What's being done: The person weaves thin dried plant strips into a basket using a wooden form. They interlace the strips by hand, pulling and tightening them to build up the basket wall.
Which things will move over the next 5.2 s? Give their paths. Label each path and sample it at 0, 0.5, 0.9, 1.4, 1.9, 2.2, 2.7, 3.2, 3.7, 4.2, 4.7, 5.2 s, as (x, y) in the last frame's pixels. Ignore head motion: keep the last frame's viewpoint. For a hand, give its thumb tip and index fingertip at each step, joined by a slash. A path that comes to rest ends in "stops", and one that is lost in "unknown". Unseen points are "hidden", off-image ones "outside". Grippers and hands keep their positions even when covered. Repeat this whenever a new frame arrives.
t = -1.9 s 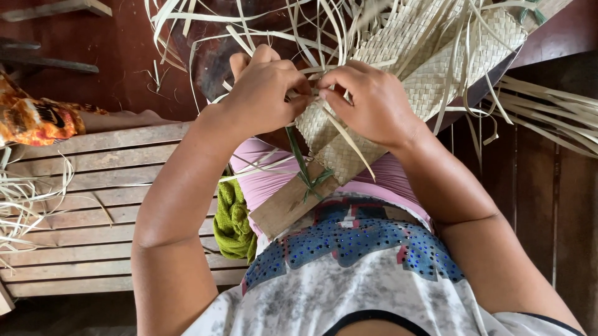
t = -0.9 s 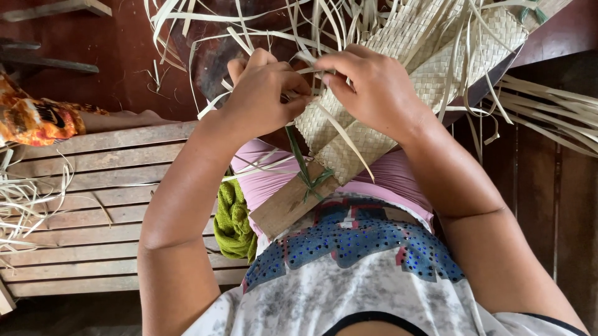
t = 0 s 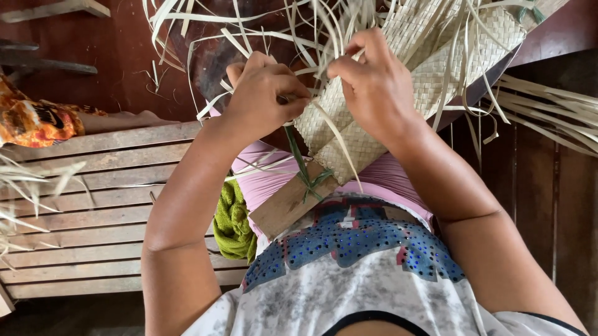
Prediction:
woven straw piece tied to a wooden board: (416, 79) (410, 82) (408, 82) (408, 82) (419, 74) (413, 75) (410, 82) (409, 82) (428, 63) (422, 63) (421, 71) (415, 75)
left hand: (310, 100)/(308, 99) (304, 98)/(309, 108) (313, 97)/(305, 111) (310, 96)/(304, 102) (315, 102)/(305, 108) (306, 97)/(304, 109) (312, 96)/(307, 109) (322, 105)/(310, 106) (325, 103)/(309, 103) (308, 96)/(307, 100) (323, 108)/(307, 106) (318, 88)/(311, 98)
right hand: (341, 63)/(333, 68) (330, 97)/(313, 110) (312, 128)/(302, 130) (317, 123)/(324, 132) (331, 70)/(324, 80) (333, 109)/(324, 109) (327, 100)/(327, 103) (342, 103)/(326, 104) (334, 86)/(352, 89) (330, 108)/(325, 109) (331, 108)/(328, 110) (334, 111)/(326, 105)

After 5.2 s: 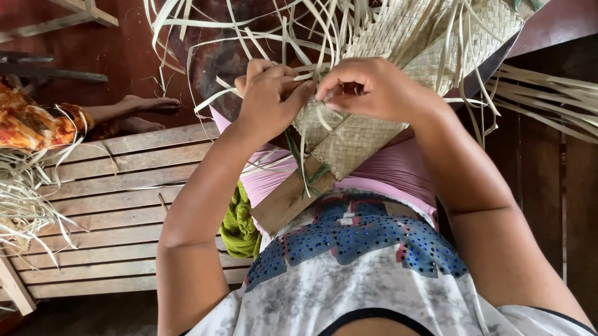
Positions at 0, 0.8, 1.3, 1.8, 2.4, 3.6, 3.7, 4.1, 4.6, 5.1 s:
left hand: (314, 84)/(308, 94) (304, 86)/(298, 102) (302, 90)/(295, 98) (310, 92)/(302, 102) (304, 92)/(295, 99) (306, 88)/(303, 97) (308, 94)/(306, 98) (315, 96)/(306, 99) (308, 92)/(304, 100) (316, 88)/(295, 100)
right hand: (329, 106)/(321, 100) (301, 107)/(317, 108) (315, 95)/(318, 96) (320, 90)/(328, 92) (324, 85)/(318, 83) (316, 82)/(313, 86) (316, 96)/(316, 102) (318, 100)/(311, 100) (314, 114)/(329, 96) (321, 73)/(330, 88)

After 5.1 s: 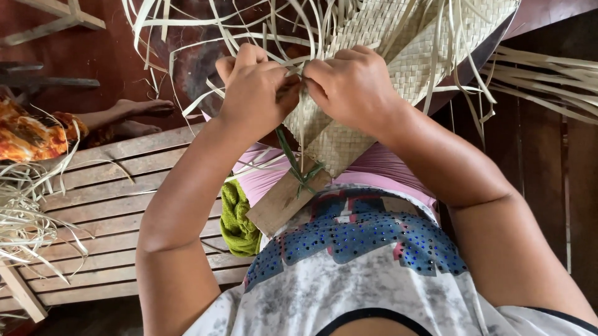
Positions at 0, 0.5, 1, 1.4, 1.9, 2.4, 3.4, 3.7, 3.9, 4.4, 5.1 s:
woven straw piece tied to a wooden board: (400, 68) (418, 58) (402, 69) (404, 68) (404, 68) (402, 70) (395, 73) (396, 74) (396, 73) (414, 62) (405, 68)
left hand: (304, 84)/(283, 99) (295, 85)/(285, 105) (307, 90)/(294, 104) (305, 83)/(307, 87) (307, 93)/(307, 83) (302, 89)/(293, 84) (304, 87)/(304, 88) (309, 87)/(306, 93) (305, 86)/(297, 98) (304, 86)/(307, 84) (306, 88)/(308, 81)
right hand: (308, 70)/(318, 84) (325, 27)/(322, 35) (315, 79)/(307, 77) (315, 71)/(309, 78) (318, 89)/(305, 82) (317, 81)/(311, 82) (318, 125)/(301, 124) (310, 135)/(294, 123) (303, 159)/(288, 148) (321, 79)/(318, 82) (321, 81)/(313, 76)

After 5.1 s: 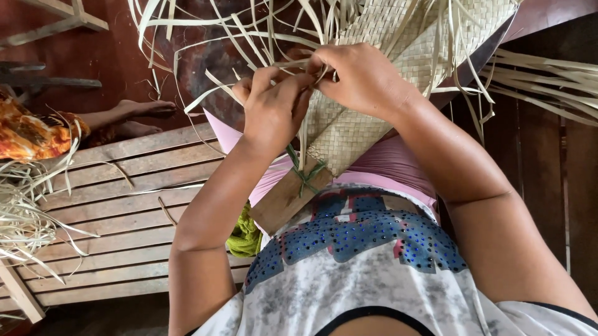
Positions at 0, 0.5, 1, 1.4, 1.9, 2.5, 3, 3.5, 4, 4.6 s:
woven straw piece tied to a wooden board: (404, 67) (409, 55) (401, 62) (417, 49) (422, 42) (410, 60) (379, 10) (375, 5) (402, 51) (400, 50)
long dried plant strip: hidden (373, 62) (217, 54) (246, 64) (332, 73) (354, 68) (361, 55) (347, 23) (356, 41) (377, 67)
left hand: (307, 87)/(309, 80) (303, 82)/(302, 82) (304, 86)/(302, 83) (303, 80)/(291, 96) (289, 81)/(284, 91) (296, 86)/(292, 94) (292, 60)/(288, 65) (298, 44)/(295, 46) (292, 84)/(288, 83) (303, 84)/(289, 92)
right hand: (321, 80)/(314, 75) (312, 111)/(310, 101) (223, 129)/(225, 137) (297, 62)/(291, 82) (312, 75)/(319, 74) (320, 68)/(313, 73) (331, 64)/(333, 74) (345, 59)/(343, 54) (323, 114)/(315, 106) (310, 69)/(304, 70)

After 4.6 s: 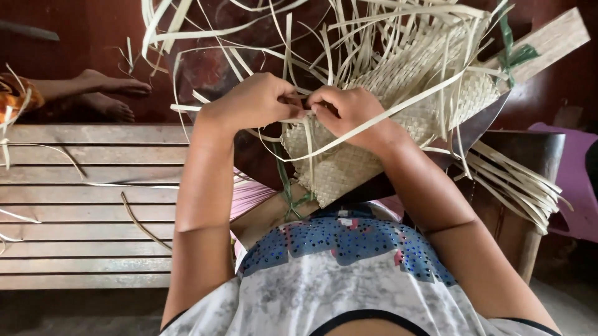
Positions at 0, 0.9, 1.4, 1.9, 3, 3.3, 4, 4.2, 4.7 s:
long dried plant strip: (378, 119) (380, 107) (367, 101) (202, 82) (192, 87) (181, 85) (186, 85) stops
left hand: (307, 117)/(291, 120) (300, 111)/(296, 118) (260, 115)/(286, 92) (145, 96)/(130, 30) (304, 118)/(302, 120) (302, 118)/(300, 122) (301, 118)/(301, 121) (301, 117)/(300, 121) (301, 118)/(297, 127)
right hand: (317, 106)/(310, 104) (311, 110)/(314, 104) (315, 113)/(313, 119) (311, 110)/(308, 106) (318, 120)/(325, 116) (320, 119)/(319, 120) (325, 115)/(319, 120) (326, 116)/(318, 120) (316, 109)/(314, 99)

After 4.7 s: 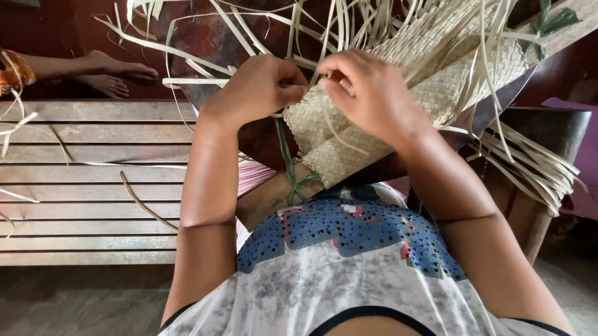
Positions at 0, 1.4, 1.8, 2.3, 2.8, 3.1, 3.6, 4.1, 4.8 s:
long dried plant strip: (185, 55) (181, 53) (183, 56) (195, 67) (198, 74) (200, 75) (205, 79) stops
left hand: (308, 92)/(303, 101) (309, 94)/(305, 102) (305, 93)/(309, 96) (306, 94)/(307, 95) (309, 94)/(309, 87) (306, 91)/(309, 90) stops
right hand: (325, 82)/(323, 70) (329, 87)/(325, 79) (327, 91)/(327, 87) (317, 89)/(318, 72) (319, 83)/(322, 79) (319, 82)/(322, 78) (318, 88)/(327, 96) (330, 88)/(323, 85) (324, 85)/(318, 85)

